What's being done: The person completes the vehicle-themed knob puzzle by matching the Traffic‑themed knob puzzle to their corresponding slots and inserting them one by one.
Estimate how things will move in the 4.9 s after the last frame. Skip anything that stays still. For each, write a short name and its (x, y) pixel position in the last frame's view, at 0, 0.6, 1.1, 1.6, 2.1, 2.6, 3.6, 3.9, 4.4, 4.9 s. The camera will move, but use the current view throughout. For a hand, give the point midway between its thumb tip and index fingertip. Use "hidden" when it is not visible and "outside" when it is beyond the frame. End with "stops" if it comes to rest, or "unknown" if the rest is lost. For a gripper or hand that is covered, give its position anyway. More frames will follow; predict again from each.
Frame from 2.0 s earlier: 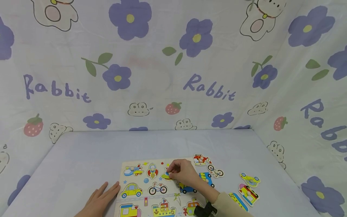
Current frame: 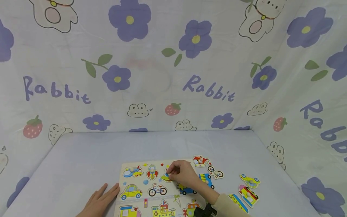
right hand: (172, 169) (171, 169) (182, 171) (208, 169) (207, 159) (201, 156) (201, 155) (202, 154) (203, 153) (205, 152)

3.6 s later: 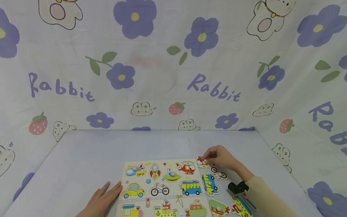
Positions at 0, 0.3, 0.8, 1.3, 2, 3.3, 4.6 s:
red helicopter puzzle piece: (203, 162) (204, 161) (205, 158) (205, 158) (205, 157) (187, 168) (185, 167)
right hand: (204, 156) (205, 155) (207, 153) (208, 153) (207, 151) (192, 163) (189, 160)

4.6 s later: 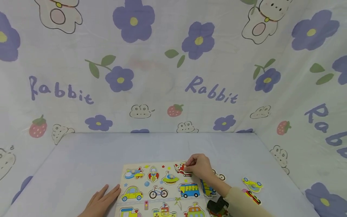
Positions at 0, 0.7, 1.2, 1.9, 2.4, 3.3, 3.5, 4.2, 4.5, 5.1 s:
right hand: (188, 162) (187, 164) (188, 164) (187, 164) (188, 164) (188, 164) (187, 163) (187, 164) (187, 163) (224, 157)

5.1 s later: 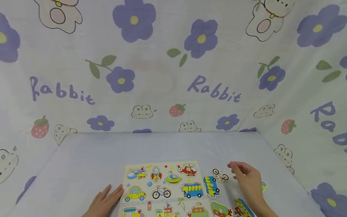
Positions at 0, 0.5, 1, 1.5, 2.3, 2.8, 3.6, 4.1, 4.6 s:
yellow car puzzle piece: (264, 186) (264, 186) (255, 184) (254, 184) (254, 186) (254, 186) (250, 181) (236, 184) (216, 178)
right hand: (227, 157) (248, 163) (254, 177) (253, 179) (253, 180) (253, 179) (245, 172) (233, 173) (215, 167)

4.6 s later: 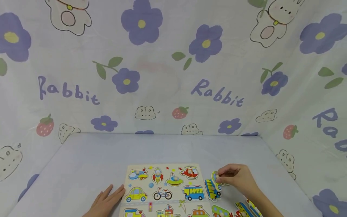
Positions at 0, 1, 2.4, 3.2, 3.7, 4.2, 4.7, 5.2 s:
yellow car puzzle piece: (217, 181) (158, 174) (136, 193) stops
right hand: (216, 170) (166, 162) (145, 180) (145, 183) (145, 184) stops

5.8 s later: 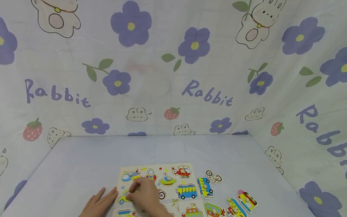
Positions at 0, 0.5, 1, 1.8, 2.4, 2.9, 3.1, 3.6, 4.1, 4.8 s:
right hand: (136, 186) (144, 180) (194, 166) (216, 169) (215, 171) stops

